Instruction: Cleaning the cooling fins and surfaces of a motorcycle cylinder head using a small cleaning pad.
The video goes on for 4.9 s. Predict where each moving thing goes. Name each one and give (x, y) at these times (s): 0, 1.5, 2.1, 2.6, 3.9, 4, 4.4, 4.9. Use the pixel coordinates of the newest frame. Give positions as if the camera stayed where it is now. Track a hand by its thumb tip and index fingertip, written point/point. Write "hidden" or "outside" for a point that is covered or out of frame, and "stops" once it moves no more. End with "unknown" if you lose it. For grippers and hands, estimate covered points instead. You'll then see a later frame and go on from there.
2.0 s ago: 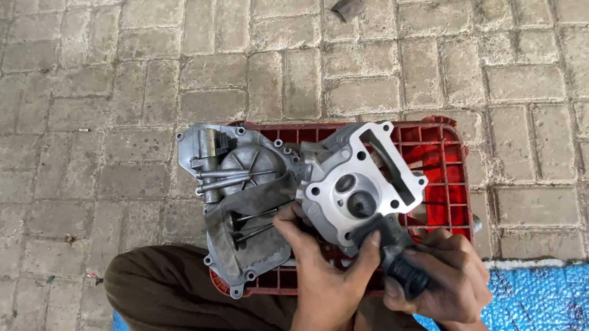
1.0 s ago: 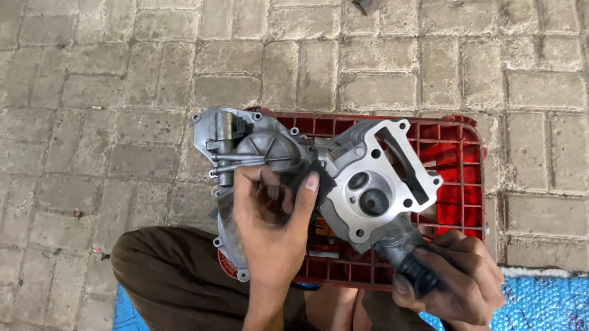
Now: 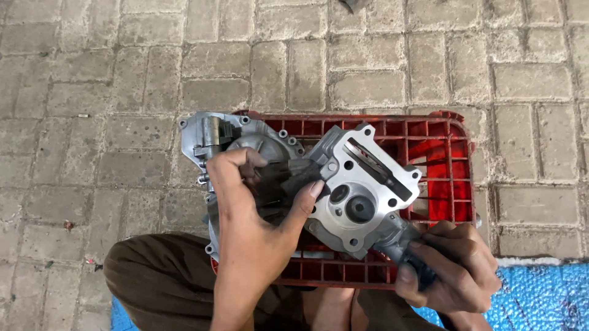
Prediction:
small dark cleaning pad: (304, 182) (305, 182) (315, 157) (302, 150) hidden hidden hidden (318, 159)
left hand: (314, 191)/(258, 159) (314, 188)/(266, 163) (313, 152)/(296, 150) (292, 165)/(285, 154) (304, 171)/(306, 157) (301, 170)/(308, 157) (293, 173)/(301, 163) (293, 158)/(302, 153)
right hand: (404, 261)/(416, 244) (400, 263)/(413, 246) (402, 266)/(418, 248) (399, 267)/(415, 245) stops

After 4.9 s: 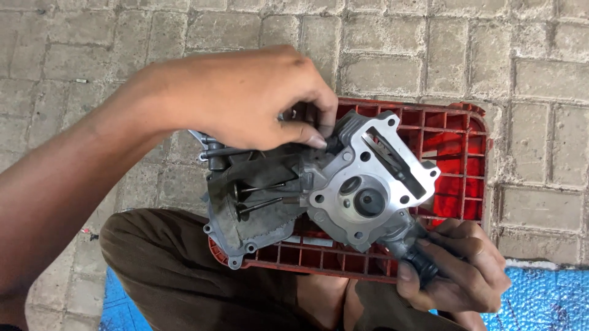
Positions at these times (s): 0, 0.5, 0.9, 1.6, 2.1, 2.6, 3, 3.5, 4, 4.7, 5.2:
silver cylinder head with intake pipe: (369, 184) (370, 182) (369, 184) (370, 183) (369, 181) (355, 183) (356, 180) (367, 179) (359, 185) (353, 180) (353, 156)
small dark cleaning pad: (331, 144) (338, 149) (333, 140) (335, 142) (348, 128) (323, 90) (274, 215) (422, 274) (461, 186) (453, 182) (451, 180)
left hand: (304, 142)/(315, 137) (339, 146)/(338, 131) (328, 143)/(335, 126) (327, 139)/(332, 126) (334, 142)/(346, 120) (316, 98)/(317, 67) (276, 218)/(246, 198) (410, 298)/(411, 283) (436, 311)/(432, 298) (482, 256)/(485, 249) (483, 270)/(438, 276)
right hand: (403, 264)/(425, 243) (406, 264)/(425, 242) (406, 264)/(424, 242) (404, 263)/(422, 240) (399, 261)/(415, 241) (392, 261)/(407, 240) (390, 264)/(410, 241) (415, 277)/(419, 259) (452, 206)/(473, 203) (457, 195)/(462, 186) (452, 190)/(463, 181)

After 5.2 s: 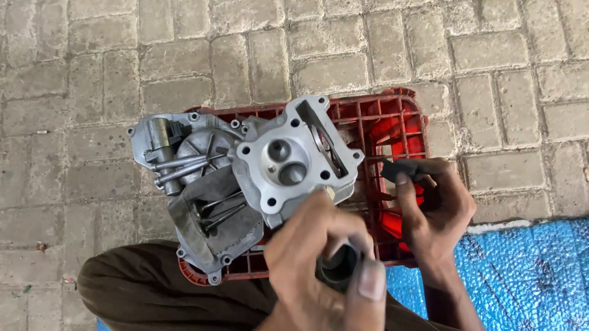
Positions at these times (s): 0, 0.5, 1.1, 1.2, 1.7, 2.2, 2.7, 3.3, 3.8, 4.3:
silver cylinder head with intake pipe: (294, 165) (290, 167) (322, 162) (325, 166) (309, 171) (297, 172) (307, 158) (306, 146) (312, 142) (317, 136)
small dark cleaning pad: (399, 171) (390, 173) (392, 176) (393, 177) (397, 168) (396, 165) (393, 158) (386, 164) (382, 167) (381, 161)
left hand: (373, 259)/(362, 268) (387, 264)/(373, 239) (356, 229)/(363, 241) (336, 203)/(335, 206) (210, 192)/(206, 174) (114, 207)/(159, 193) (174, 164)/(190, 166) (164, 107)/(208, 95) (216, 90)/(224, 99) (200, 94)/(242, 104)
right hand: (402, 180)/(409, 169) (394, 184)/(399, 174) (394, 185)/(399, 176) (395, 183)/(404, 173) (399, 176)/(407, 160) (396, 175)/(404, 165) (395, 171)/(404, 153) (386, 181)/(394, 163) (387, 180)/(389, 163) (384, 174)/(386, 157)

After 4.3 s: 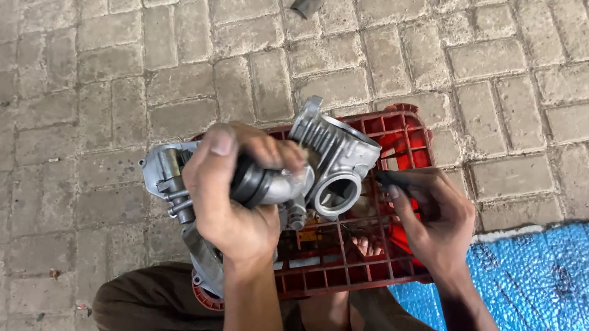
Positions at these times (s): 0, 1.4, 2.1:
silver cylinder head with intake pipe: (328, 162) (328, 208) (364, 196)
small dark cleaning pad: (390, 181) (397, 172) hidden
left hand: (227, 151)/(264, 154) (190, 211)/(215, 229) (338, 197)/(309, 191)
right hand: (394, 194)/(395, 177) (399, 182)/(407, 172) (404, 198)/(407, 169)

